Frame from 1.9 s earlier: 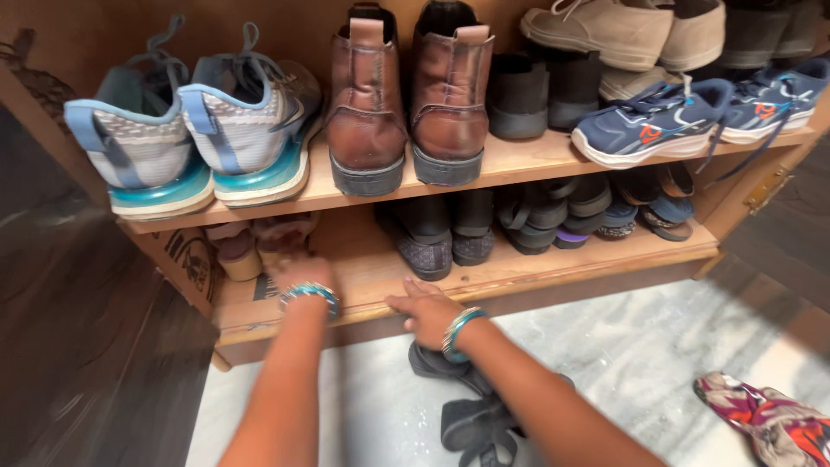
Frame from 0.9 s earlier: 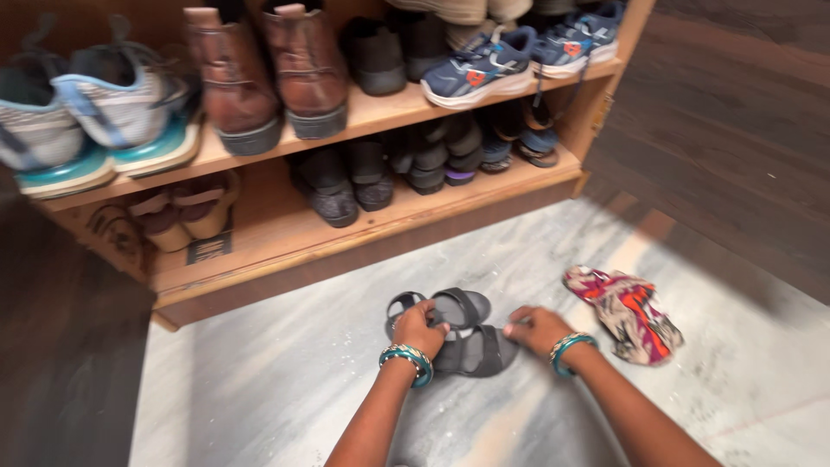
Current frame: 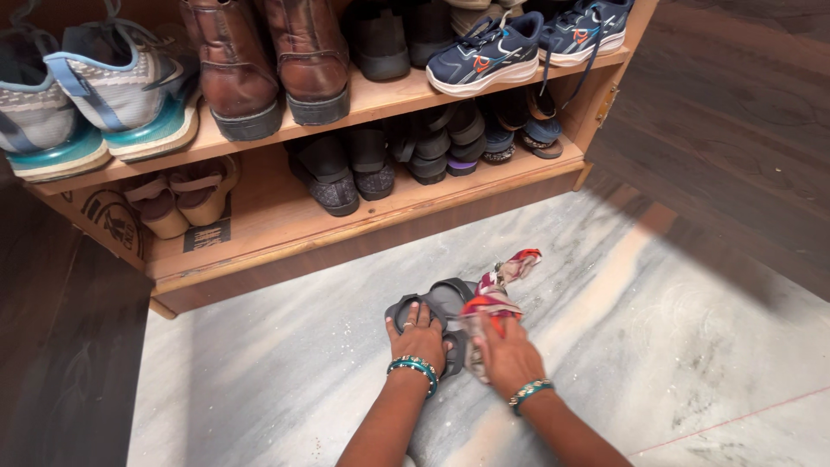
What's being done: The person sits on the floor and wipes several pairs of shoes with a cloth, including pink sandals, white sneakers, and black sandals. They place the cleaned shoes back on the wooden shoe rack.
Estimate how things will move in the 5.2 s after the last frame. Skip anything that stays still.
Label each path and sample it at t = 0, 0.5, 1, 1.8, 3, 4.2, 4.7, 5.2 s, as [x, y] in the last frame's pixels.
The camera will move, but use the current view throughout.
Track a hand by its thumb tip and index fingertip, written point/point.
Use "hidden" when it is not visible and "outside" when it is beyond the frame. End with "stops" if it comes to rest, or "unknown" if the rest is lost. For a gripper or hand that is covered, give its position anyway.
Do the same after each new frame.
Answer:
pair of black sandals: [445, 324] [453, 324] [457, 324] [457, 328] [458, 322] [452, 319] [453, 323] [489, 333]
colorful patterned cloth: [493, 301] [498, 284] [512, 286] [500, 282] [511, 306] [499, 301] [497, 305] [506, 278]
left hand: [450, 345]/[435, 322] [447, 345]/[432, 323] [445, 344]/[430, 311] [436, 340]/[431, 307] [442, 327]/[447, 320] [446, 332]/[454, 327] [451, 330]/[458, 328] [469, 328]/[476, 313]
right hand: [479, 344]/[481, 316] [490, 319]/[492, 320] [518, 327]/[514, 310] [509, 312]/[503, 304] [505, 315]/[509, 287] [506, 346]/[499, 330] [491, 349]/[495, 332] [516, 292]/[513, 260]

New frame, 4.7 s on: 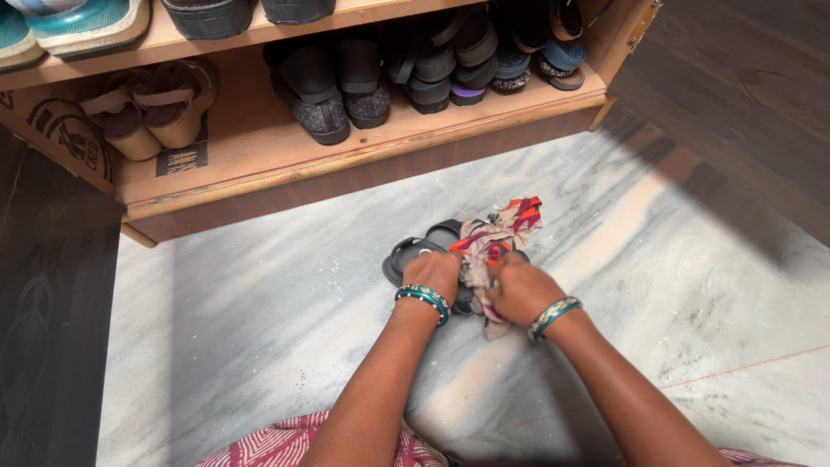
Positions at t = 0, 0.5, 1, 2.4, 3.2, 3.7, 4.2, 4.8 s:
pair of black sandals: [447, 262] [486, 274] [477, 285] [489, 270] [489, 271] [488, 269] [479, 268] [491, 275]
colorful patterned cloth: [495, 246] [509, 218] [492, 230] [543, 232] [532, 225] [533, 230] [534, 230] [547, 250]
left hand: [445, 270]/[453, 268] [464, 269]/[474, 253] [451, 274]/[458, 274] stops
right hand: [486, 291]/[491, 274] [520, 232]/[520, 197] [485, 269]/[481, 243] [565, 266]/[559, 254] [566, 234]/[566, 205] [546, 266]/[563, 255] [499, 273]/[504, 241] [567, 230]/[574, 219]

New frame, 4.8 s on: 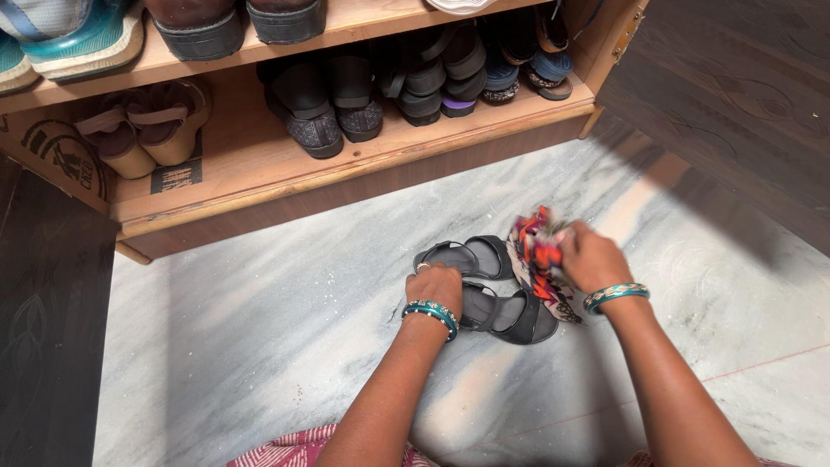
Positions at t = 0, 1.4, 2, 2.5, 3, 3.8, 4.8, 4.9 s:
left hand: [448, 292]/[450, 281] [446, 288]/[447, 280] [453, 283]/[461, 264] [451, 283]/[455, 276] stops
right hand: [559, 239]/[565, 228] [552, 286]/[577, 265] [516, 279]/[510, 253] [510, 291]/[512, 263] [542, 281]/[554, 258] [525, 301]/[523, 263] [524, 309]/[532, 261] [538, 295]/[539, 259]

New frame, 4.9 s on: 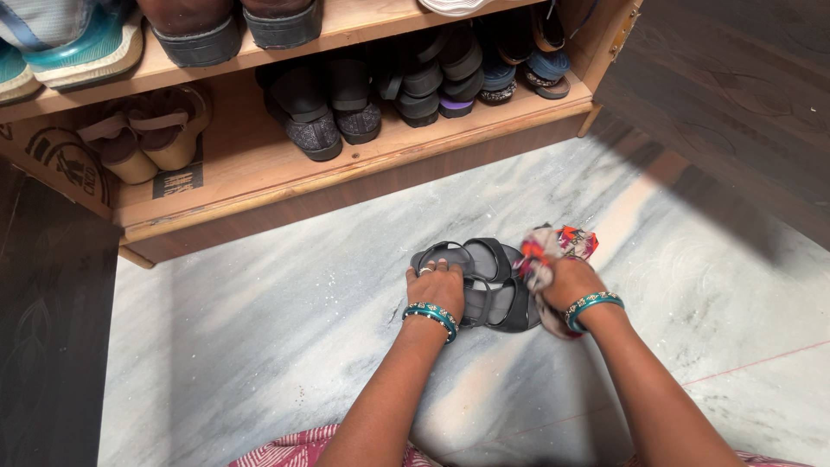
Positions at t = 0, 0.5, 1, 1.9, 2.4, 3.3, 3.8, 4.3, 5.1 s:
pair of black sandals: [480, 284] [477, 284] [482, 284] [478, 284] [481, 284] [477, 284] [481, 284] [484, 277] [461, 229]
colorful patterned cloth: [551, 259] [544, 256] [560, 257] [548, 257] [562, 246] [534, 241] [539, 246] [552, 259] [491, 265]
left hand: [450, 284]/[453, 271] [451, 283]/[453, 270] [450, 283]/[453, 270] [450, 283]/[453, 269] [449, 285]/[452, 271] [451, 282]/[453, 269] [446, 281]/[452, 277] [445, 272]/[449, 263] [422, 241]/[424, 241]
right hand: [537, 294]/[538, 258] [506, 277]/[511, 251] [545, 257]/[552, 261] [519, 270]/[521, 249] [553, 264]/[564, 263] [518, 272]/[512, 251] [551, 288]/[545, 249] [565, 234]/[573, 235] [484, 324]/[484, 299]

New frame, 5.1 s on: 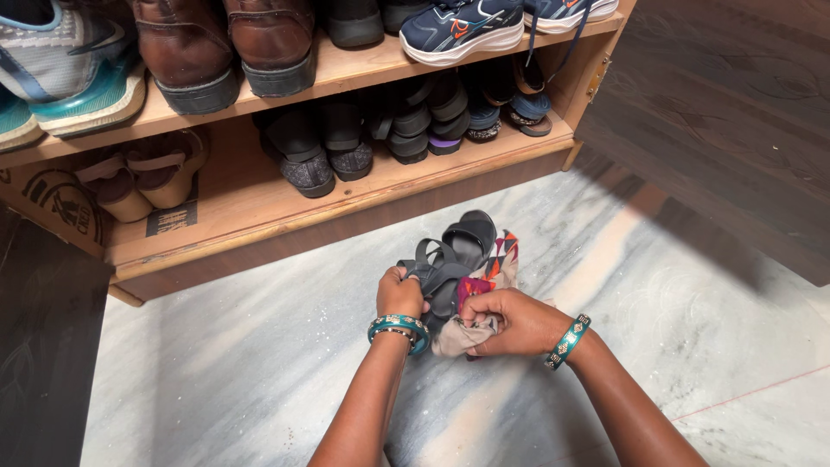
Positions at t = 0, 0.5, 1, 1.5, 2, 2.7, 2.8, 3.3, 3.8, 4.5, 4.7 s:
pair of black sandals: [451, 262] [453, 267] [438, 262] [439, 262] [419, 269] [441, 268] [446, 263] [449, 260] [452, 265] [437, 258] [453, 261]
colorful patterned cloth: [480, 298] [502, 289] [479, 291] [485, 291] [485, 307] [492, 326] [498, 332] [499, 309] [499, 298] [498, 316] [538, 243]
left hand: [414, 275]/[416, 274] [419, 279]/[427, 274] [411, 283]/[425, 276] [412, 286]/[420, 275] [411, 282]/[422, 270] [425, 272]/[436, 260] [433, 275]/[444, 268] [420, 274]/[428, 263] [417, 279]/[429, 268] [400, 273]/[409, 260] [416, 272]/[425, 260]
right hand: [474, 358]/[474, 332] [508, 274]/[507, 259] [480, 299]/[456, 277] [493, 304]/[469, 298] [486, 277]/[480, 267] [476, 287]/[474, 282] [467, 297]/[469, 292] [509, 295]/[523, 274] [500, 282]/[498, 266] [504, 298]/[498, 282] [548, 247]/[553, 232]

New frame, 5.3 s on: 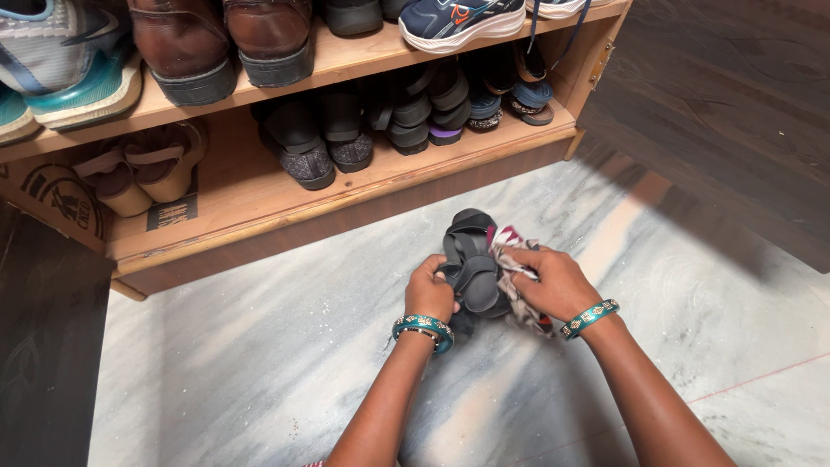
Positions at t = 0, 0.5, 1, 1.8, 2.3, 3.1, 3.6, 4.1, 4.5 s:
pair of black sandals: [472, 266] [451, 255] [417, 244] [409, 242] [420, 250] [478, 255] [466, 254] [456, 247] [460, 258]
colorful patterned cloth: [519, 276] [501, 273] [466, 241] [474, 268] [492, 302] [554, 243] [511, 315] [484, 327] [520, 289]
left hand: [440, 273]/[451, 262] [422, 271]/[431, 255] [413, 279]/[414, 258] [405, 282]/[402, 259] [407, 280]/[405, 255] [448, 270]/[460, 257] [438, 269]/[450, 256] [430, 260]/[438, 250] [431, 258]/[441, 249]
right hand: [514, 276]/[507, 255] [493, 285]/[485, 259] [496, 292]/[464, 281] [496, 318]/[479, 306] [489, 304]/[480, 290] [568, 239]/[570, 212] [499, 291]/[489, 286] [484, 332]/[468, 326] [523, 273]/[511, 253]

